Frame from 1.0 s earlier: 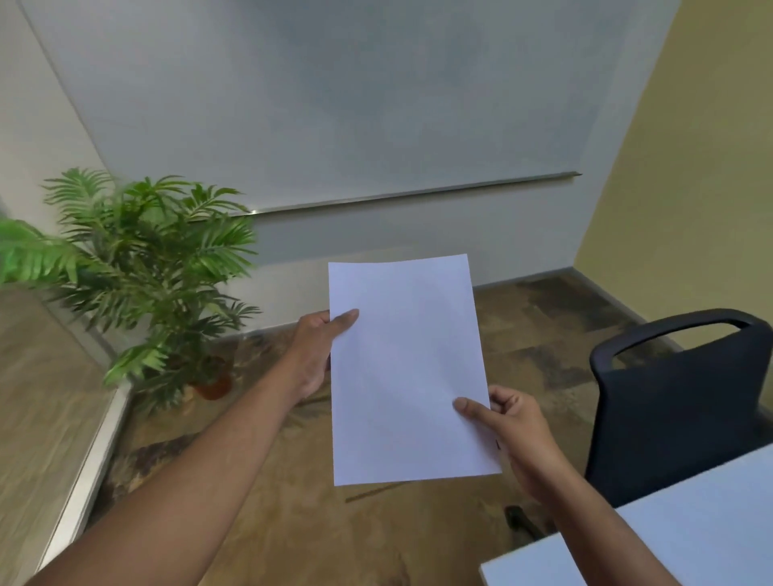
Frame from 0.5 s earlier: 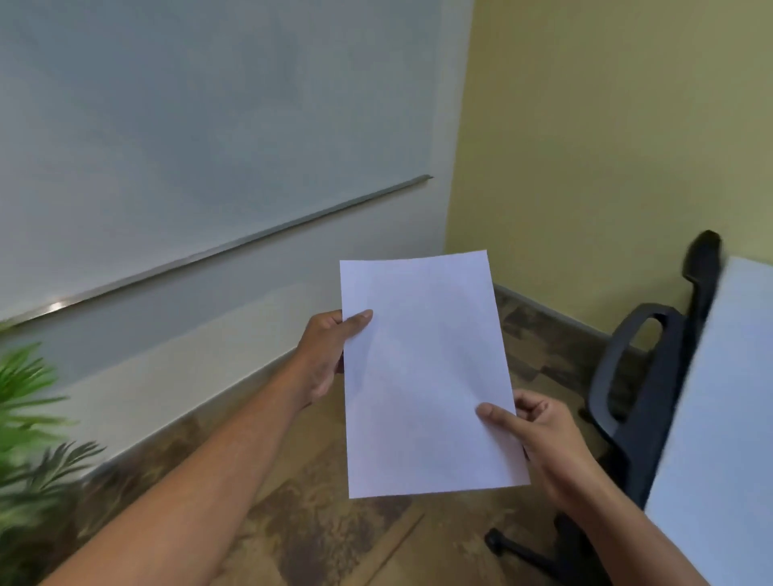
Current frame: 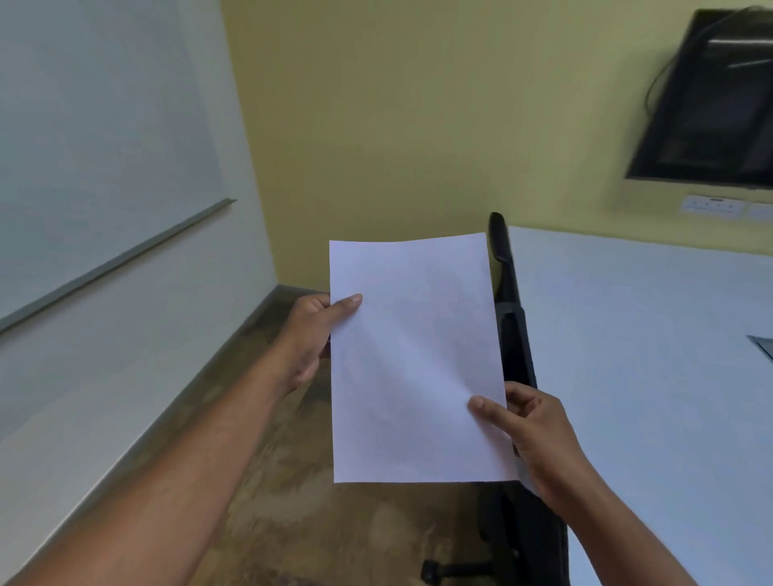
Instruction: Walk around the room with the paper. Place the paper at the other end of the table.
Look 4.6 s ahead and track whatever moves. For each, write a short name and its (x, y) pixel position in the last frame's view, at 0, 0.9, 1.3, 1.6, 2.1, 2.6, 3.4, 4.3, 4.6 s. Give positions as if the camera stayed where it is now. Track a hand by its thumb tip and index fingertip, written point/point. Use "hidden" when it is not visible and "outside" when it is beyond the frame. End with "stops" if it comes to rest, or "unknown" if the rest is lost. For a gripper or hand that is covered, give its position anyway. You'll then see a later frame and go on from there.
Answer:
white sheet of paper: (418, 360) (588, 320) (666, 358) (696, 390) (674, 449) (648, 478) (642, 474) (665, 474) (664, 475)
left hand: (357, 300)/(365, 311) (598, 267)/(597, 278) (670, 302)/(677, 311) (660, 345)/(684, 349) (622, 403)/(643, 408) (611, 433)/(636, 435) (575, 431)/(612, 445) (599, 431)/(637, 445) (594, 431)/(632, 441)
right hand: (474, 399)/(473, 389) (602, 360)/(611, 366) (662, 405)/(670, 410) (688, 435)/(695, 441) (658, 489)/(660, 493) (620, 519)/(646, 537) (602, 511)/(635, 527) (630, 511)/(666, 530) (628, 514)/(666, 533)

